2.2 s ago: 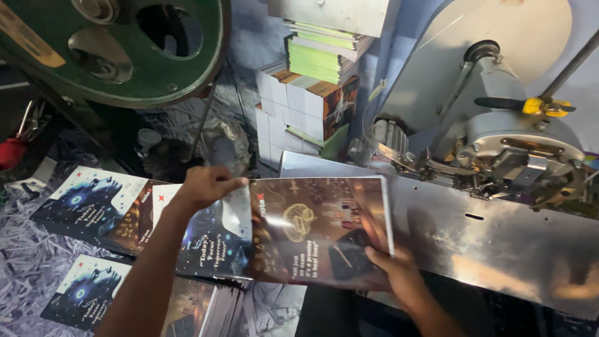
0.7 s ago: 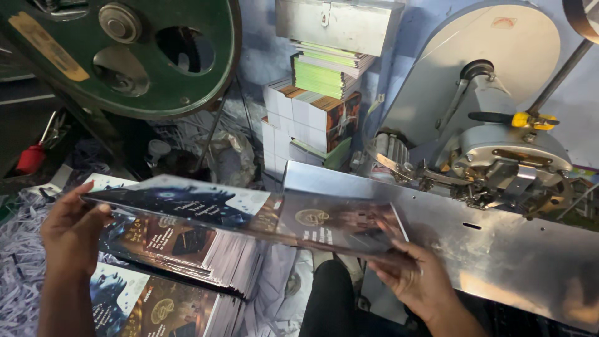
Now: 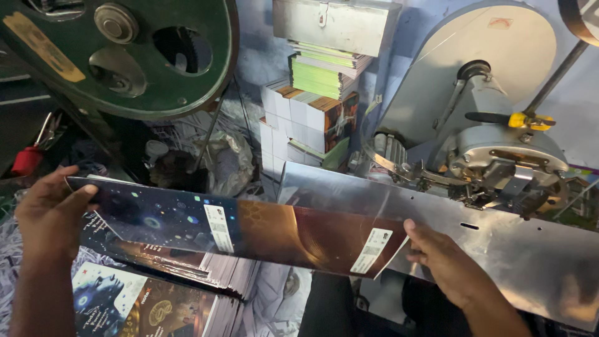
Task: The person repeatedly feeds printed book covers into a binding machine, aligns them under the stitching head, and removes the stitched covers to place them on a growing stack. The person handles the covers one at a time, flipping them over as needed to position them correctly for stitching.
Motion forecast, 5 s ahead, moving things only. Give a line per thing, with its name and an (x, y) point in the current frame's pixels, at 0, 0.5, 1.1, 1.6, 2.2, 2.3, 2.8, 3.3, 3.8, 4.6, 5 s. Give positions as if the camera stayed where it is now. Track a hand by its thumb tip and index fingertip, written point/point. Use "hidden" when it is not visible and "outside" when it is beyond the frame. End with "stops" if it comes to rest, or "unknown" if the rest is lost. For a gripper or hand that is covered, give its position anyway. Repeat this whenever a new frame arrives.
blue and brown printed booklet: (240, 227) (214, 220) (218, 164) (227, 171) (264, 190) (268, 191) (295, 206) (332, 209) (352, 216) (363, 219) (363, 220)
left hand: (90, 188)/(78, 171) (51, 179)/(38, 165) (90, 126)/(75, 110) (103, 128)/(92, 114) (180, 135)/(176, 122) (189, 138)/(186, 126) (223, 152)/(222, 141) (250, 158)/(249, 145) (265, 161)/(265, 147) (272, 165)/(272, 151) (271, 165)/(271, 151)
right hand: (417, 225)/(400, 233) (370, 242)/(358, 240) (357, 214)/(342, 197) (356, 195)/(341, 186) (371, 203)/(367, 214) (375, 209)/(373, 214) (408, 220)/(413, 234) (449, 224)/(458, 244) (475, 232)/(480, 247) (487, 244)/(509, 210) (489, 242)/(508, 208)

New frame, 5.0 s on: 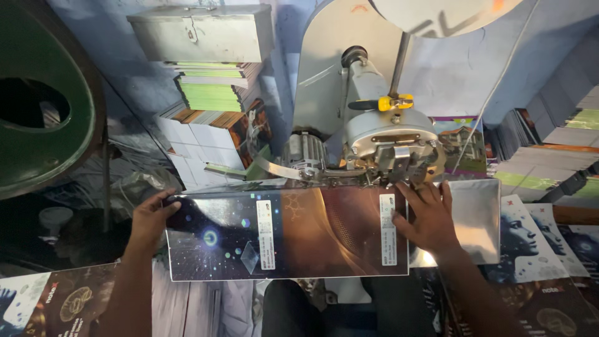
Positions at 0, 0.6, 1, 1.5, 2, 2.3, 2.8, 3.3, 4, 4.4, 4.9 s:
blue and brown printed booklet: (284, 233) (311, 233) (324, 232) (329, 232) (353, 230) (368, 231) (370, 233) (389, 230) (403, 224) stops
left hand: (178, 206)/(174, 190) (205, 205)/(198, 188) (219, 204)/(211, 187) (223, 206)/(215, 189) (245, 204)/(232, 186) (259, 205)/(250, 190) (261, 206)/(250, 190) (277, 209)/(267, 197) (289, 211)/(286, 195) stops
right hand: (393, 217)/(400, 182) (420, 203)/(432, 184) (434, 199)/(446, 180) (433, 195)/(445, 180) (394, 195)/(404, 174) (413, 197)/(423, 179) (414, 198)/(424, 181) (388, 194)/(394, 182) (394, 190)/(404, 172) stops

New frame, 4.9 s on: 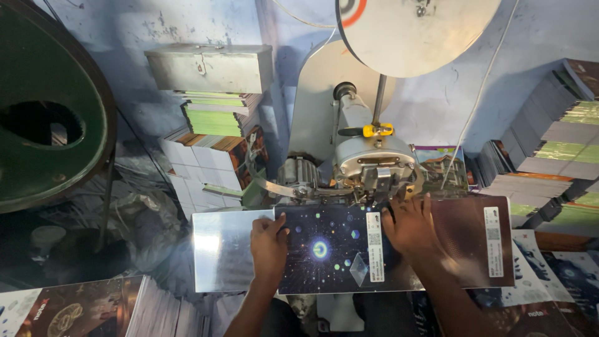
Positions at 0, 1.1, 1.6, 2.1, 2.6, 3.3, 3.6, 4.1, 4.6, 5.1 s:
blue and brown printed booklet: (393, 246) (429, 246) (442, 247) (456, 245) (463, 243) (465, 243) (468, 245) (509, 252) (549, 295) outside
left hand: (287, 232)/(284, 216) (321, 237)/(322, 218) (333, 236)/(335, 218) (336, 241)/(344, 228) (339, 245)/(348, 231) (338, 249)/(347, 229) (338, 250)/(349, 229) (340, 251)/(348, 228) (347, 253)/(353, 229) (351, 253)/(356, 229)
right hand: (385, 213)/(393, 196) (394, 218)/(405, 203) (372, 221)/(380, 207) (386, 218)/(392, 203) (392, 217)/(401, 213) (435, 232)/(424, 197) (460, 234)/(442, 194) (501, 223)/(490, 212) (572, 294)/(580, 277) outside

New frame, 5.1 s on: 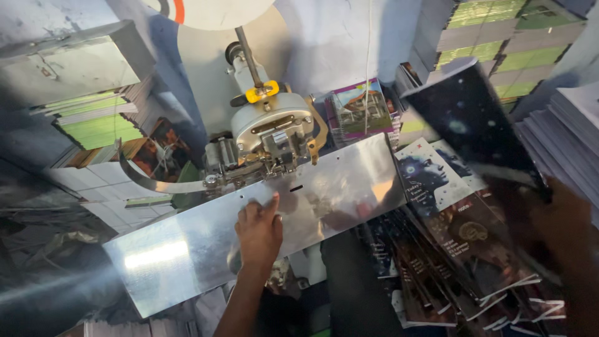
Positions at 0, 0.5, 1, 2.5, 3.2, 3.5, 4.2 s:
blue and brown printed booklet: (510, 192) (494, 199) (466, 210) (422, 229) (422, 229) hidden hidden
left hand: (279, 219)/(277, 195) (277, 219)/(275, 195) (276, 219)/(275, 195) outside outside outside outside
right hand: (526, 191)/(544, 185) (467, 196)/(468, 179) (409, 189)/(415, 159) (210, 232)/(194, 208) (188, 234)/(179, 205) stops

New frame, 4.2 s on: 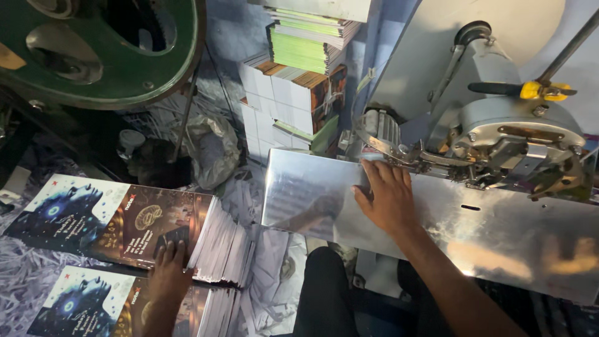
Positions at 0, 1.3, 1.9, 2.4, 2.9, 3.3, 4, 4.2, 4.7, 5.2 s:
blue and brown printed booklet: (109, 223) (108, 223) (111, 221) (120, 228) (128, 237) (136, 243) (165, 231) (182, 231) (208, 230) (208, 234)
left hand: (196, 270)/(181, 239) (188, 271)/(185, 256) (189, 264)/(179, 257) (193, 280)/(184, 266) (191, 288)/(182, 268) (203, 289)/(194, 274) (205, 238)/(197, 223) (221, 210)/(206, 176) (234, 201)/(230, 181) (227, 202)/(219, 190)
right hand: (355, 190)/(365, 160) (356, 193)/(367, 162) (356, 193)/(367, 163) (319, 236)/(333, 202) (224, 255)/(226, 263) (216, 235)/(212, 245) (250, 232)/(249, 206) (274, 226)/(271, 202) (297, 224)/(293, 201) (299, 236)/(302, 210)

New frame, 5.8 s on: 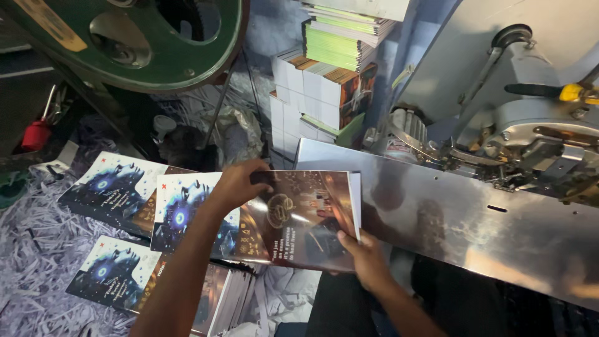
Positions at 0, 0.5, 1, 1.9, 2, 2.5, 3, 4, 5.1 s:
blue and brown printed booklet: (241, 217) (267, 218) (272, 205) (248, 196) (241, 202) (230, 199) (207, 204) (272, 160) (280, 168)
left hand: (268, 190)/(266, 172) (206, 171)/(179, 146) (143, 193)/(156, 203) (85, 190)/(80, 169) (82, 184)/(75, 164) (75, 175)/(63, 157) (53, 158)/(42, 142) (167, 101)/(165, 85) (192, 115)/(192, 102)
right hand: (340, 236)/(335, 215) (394, 243)/(383, 238) (399, 237)/(387, 239) (408, 199)/(382, 197) (428, 184)/(380, 195) (400, 204)/(389, 200) (381, 230)/(368, 225) (398, 180)/(389, 178) (372, 183)/(397, 149)

